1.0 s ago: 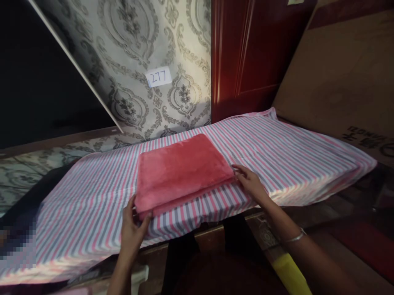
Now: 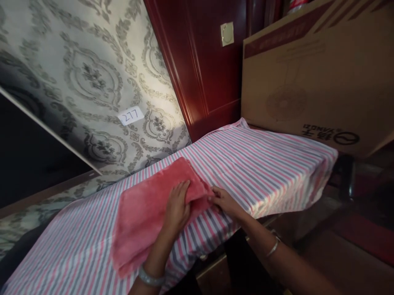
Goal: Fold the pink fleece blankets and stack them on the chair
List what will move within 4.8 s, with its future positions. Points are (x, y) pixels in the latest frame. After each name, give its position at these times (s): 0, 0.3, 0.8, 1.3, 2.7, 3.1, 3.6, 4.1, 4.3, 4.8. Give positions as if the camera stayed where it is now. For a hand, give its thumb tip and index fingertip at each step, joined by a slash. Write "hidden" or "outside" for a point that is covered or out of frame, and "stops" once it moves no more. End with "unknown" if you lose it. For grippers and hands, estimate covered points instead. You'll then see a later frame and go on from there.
folded pink fleece blanket: (157, 212) (158, 212) (163, 209) (163, 209) (163, 209) (163, 209) (163, 209) (162, 209) (154, 222) (157, 220)
left hand: (187, 201)/(191, 183) (196, 212)/(196, 189) (137, 201)/(130, 191) (148, 191)/(143, 187) (151, 204)/(144, 194) (152, 208)/(144, 198) (139, 217)/(131, 211) unknown
right hand: (207, 198)/(207, 196) (212, 203)/(205, 189) (175, 182)/(171, 168) (170, 176)/(173, 170) (165, 197)/(163, 186) (166, 199)/(164, 188) (196, 183)/(198, 172) (194, 187)/(194, 177) (191, 198)/(193, 181) (203, 193)/(200, 188)

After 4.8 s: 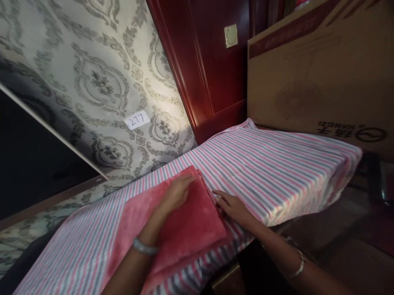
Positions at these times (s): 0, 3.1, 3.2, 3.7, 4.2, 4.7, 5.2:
folded pink fleece blanket: (167, 226) (168, 222) (169, 219) (168, 216) (167, 216) (168, 213) (171, 214)
right hand: (215, 197)/(210, 191) (186, 175)/(185, 173) (186, 175)/(184, 173) (209, 193)/(203, 192) (212, 224)/(206, 225) (217, 206)/(209, 208) (192, 184)/(187, 176)

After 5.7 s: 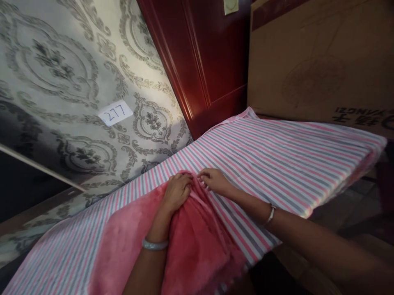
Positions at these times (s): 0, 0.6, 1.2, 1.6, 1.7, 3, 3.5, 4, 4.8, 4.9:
folded pink fleece blanket: (164, 241) (167, 239) (165, 238) (166, 240) (166, 240) (168, 237) stops
left hand: (187, 187)/(195, 186) (184, 187)/(188, 189) (183, 187)/(188, 189) (183, 187)/(188, 189) (183, 186)/(187, 190) (186, 188)/(188, 191) (188, 187)/(189, 191) (188, 186)/(189, 188) (187, 185)/(190, 186) (187, 184)/(190, 185)
right hand: (203, 179)/(195, 179) (195, 183)/(192, 175) (192, 184)/(186, 179) (194, 185)/(184, 177) (194, 186)/(185, 177) (193, 192)/(194, 193) (197, 197)/(194, 202) (201, 197)/(201, 200) (195, 186)/(187, 187) (193, 186)/(185, 188)

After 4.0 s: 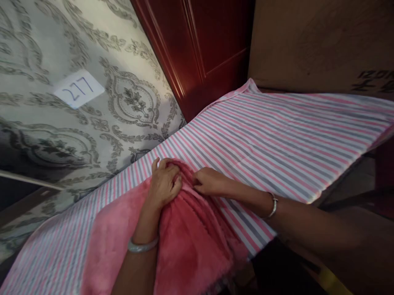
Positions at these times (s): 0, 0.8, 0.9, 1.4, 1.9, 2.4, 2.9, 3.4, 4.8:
left hand: (181, 177)/(182, 179) (180, 176)/(183, 176) (180, 175)/(183, 175) (169, 170)/(175, 162) (171, 175)/(175, 176) (171, 175)/(175, 175) (175, 171)/(174, 178) (173, 172)/(173, 171) (172, 174)/(175, 179)
right hand: (196, 187)/(196, 190) (189, 175)/(180, 176) (186, 175)/(178, 177) (185, 170)/(180, 173) (184, 173)/(187, 177) (181, 171)/(185, 175) (181, 170)/(182, 170) (183, 181)/(179, 179) (185, 188)/(184, 188)

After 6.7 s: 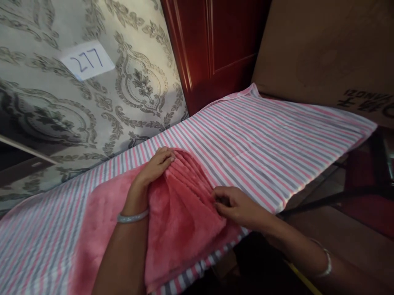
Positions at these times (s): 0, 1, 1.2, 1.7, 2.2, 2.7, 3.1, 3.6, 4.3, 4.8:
folded pink fleece blanket: (153, 221) (153, 218) (153, 216) (154, 212) (152, 236) (149, 248) (149, 249) (149, 249) (159, 226) (155, 234)
left hand: (176, 157)/(174, 164) (173, 156)/(173, 163) (177, 158)/(177, 164) (163, 144)/(170, 144) (202, 153)/(203, 147) (201, 193)/(192, 170) (214, 201)/(206, 179) (124, 204)/(117, 187) (99, 216)/(93, 210) (105, 228)/(105, 217)
right hand: (214, 211)/(217, 210) (204, 203)/(198, 205) (206, 203)/(206, 213) (211, 205)/(208, 211) (210, 202)/(208, 206) (212, 205)/(212, 211) (230, 196)/(216, 192) (162, 165)/(166, 147) (186, 166)/(190, 150) (186, 180)/(182, 163)

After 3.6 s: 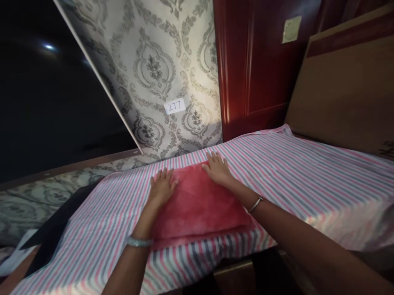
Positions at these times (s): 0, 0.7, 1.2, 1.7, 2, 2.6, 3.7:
folded pink fleece blanket: (195, 202) (194, 202) (194, 202) (200, 189) (201, 190) (200, 185) (200, 185)
left hand: (177, 182)/(173, 172) (159, 187)/(153, 185) (164, 193)/(161, 189) unknown
right hand: (203, 166)/(206, 155) (217, 172)/(222, 163) (217, 178)/(215, 168) (225, 163)/(228, 152) (208, 152)/(210, 146) (205, 160)/(208, 157) (211, 162)/(213, 153)

